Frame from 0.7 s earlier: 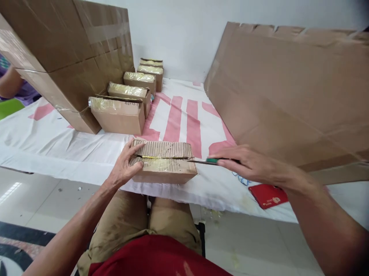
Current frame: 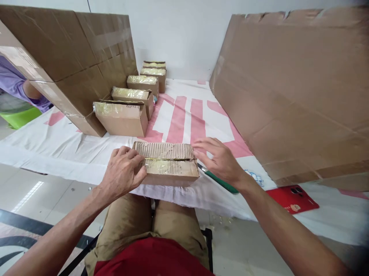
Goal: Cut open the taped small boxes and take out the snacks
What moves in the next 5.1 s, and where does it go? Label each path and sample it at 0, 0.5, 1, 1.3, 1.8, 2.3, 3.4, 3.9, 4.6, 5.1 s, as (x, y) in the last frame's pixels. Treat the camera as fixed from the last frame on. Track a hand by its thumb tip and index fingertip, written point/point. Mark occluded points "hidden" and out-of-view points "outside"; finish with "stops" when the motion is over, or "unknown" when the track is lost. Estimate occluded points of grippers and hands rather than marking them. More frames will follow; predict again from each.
small cardboard box with corrugated top flaps: (166, 163) (166, 163) (166, 164) (167, 165) (165, 167) (164, 167) (164, 175) stops
scrap of clear tape: hidden hidden hidden hidden hidden (167, 148) (242, 219) (283, 253) (257, 209) (268, 218)
left hand: (143, 165)/(143, 164) (151, 164)/(145, 164) (152, 163)/(145, 164) (151, 163)/(147, 162) (148, 161)/(148, 163) (147, 157)/(148, 161) (135, 194)/(145, 194) unknown
right hand: (194, 150)/(189, 148) (168, 153)/(166, 148) (167, 154)/(167, 148) (168, 147)/(166, 151) (162, 154)/(158, 158) (172, 149)/(163, 142) (242, 215)/(236, 206) (290, 257)/(288, 254) (259, 211)/(258, 203) (273, 205)/(264, 203)

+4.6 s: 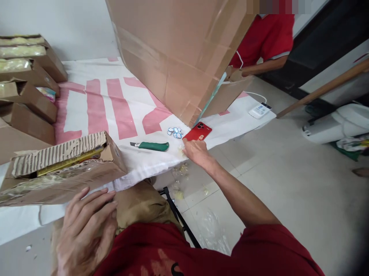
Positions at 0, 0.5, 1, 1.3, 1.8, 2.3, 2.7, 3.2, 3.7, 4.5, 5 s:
small cardboard box with corrugated top flaps: (65, 172) (65, 172) (68, 169) (69, 166) (39, 165) (73, 167) (82, 155) (73, 128) (74, 128) stops
yellow snack box: (72, 163) (72, 163) (72, 163) (72, 163) (64, 158) (12, 143) (28, 26) (91, 65) hidden hidden outside
left hand: (112, 211)/(122, 204) (27, 217)/outside (24, 213)/(32, 204) (12, 214)/(21, 205) (5, 213)/outside (46, 196)/(12, 185) (67, 181)/(51, 180) (57, 152)/(25, 146) outside unknown
right hand: (184, 150)/(183, 145) (176, 141)/(173, 142) (92, 144)/(79, 140) (91, 125)/(89, 118) (86, 159)/(77, 151) (59, 145)/(38, 127) (72, 57)/(74, 8) (110, 61)/(111, 5) unknown

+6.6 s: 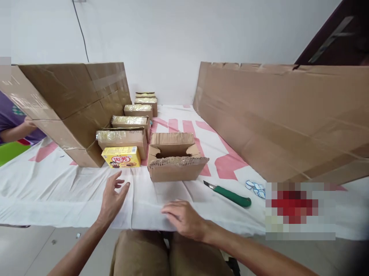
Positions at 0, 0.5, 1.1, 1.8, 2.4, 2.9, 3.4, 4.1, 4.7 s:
small cardboard box with corrugated top flaps: (175, 159) (174, 161) (168, 186) (170, 181) (171, 187) (170, 184) (170, 185) (126, 176) (110, 171)
left hand: (127, 181)/(120, 171) (156, 174)/(153, 173) (145, 201)/(142, 199) (146, 200)/(142, 199) (144, 211)/(142, 207) (143, 193)/(139, 186) (144, 183)/(134, 175) (104, 192)/(96, 183) (101, 199)/(92, 189)
right hand: (166, 212)/(158, 212) (199, 172)/(197, 168) (209, 183)/(201, 180) (189, 157)/(183, 151) (211, 193)/(206, 164) (217, 178)/(205, 177) (205, 168)/(189, 171) (151, 188)/(156, 160) (142, 194)/(138, 181)

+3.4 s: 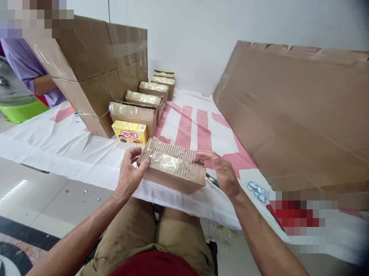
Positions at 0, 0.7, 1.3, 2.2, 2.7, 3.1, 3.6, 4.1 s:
small cardboard box with corrugated top flaps: (173, 166) (133, 149) (119, 142) stops
left hand: (149, 158)/(141, 150) (112, 158)/(106, 150) (109, 165)/(102, 155) (114, 170)/(118, 168) (113, 173)/(118, 170) stops
right hand: (214, 157)/(195, 157) (155, 164)/(164, 140) (145, 170)/(143, 157) (147, 177)/(140, 174) (154, 210)/(145, 195) (154, 208)/(145, 195) (153, 206)/(146, 195) (156, 207)/(147, 197)

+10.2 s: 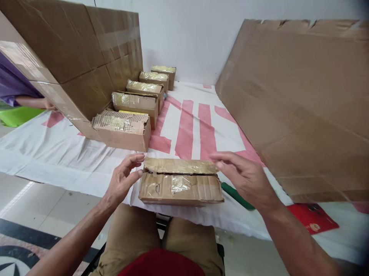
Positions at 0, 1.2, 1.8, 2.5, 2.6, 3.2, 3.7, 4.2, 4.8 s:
green utility knife: (236, 196) (228, 190) (224, 190) (215, 184) (216, 191) (240, 182) (243, 201) hidden hidden
left hand: (143, 169)/(143, 158) (151, 166)/(153, 161) (150, 163)/(157, 162) (151, 164)/(157, 167) (152, 164)/(158, 166) (153, 164)/(156, 167) (154, 168)/(151, 170) (152, 169)/(153, 169) (151, 169)/(153, 170)
right hand: (216, 160)/(208, 157) (227, 192)/(223, 184) (221, 191)/(210, 180) (214, 186)/(215, 180) (216, 193)/(215, 182) (239, 187)/(239, 183) (239, 197)/(239, 193) (160, 181)/(158, 180) (160, 158)/(162, 166)

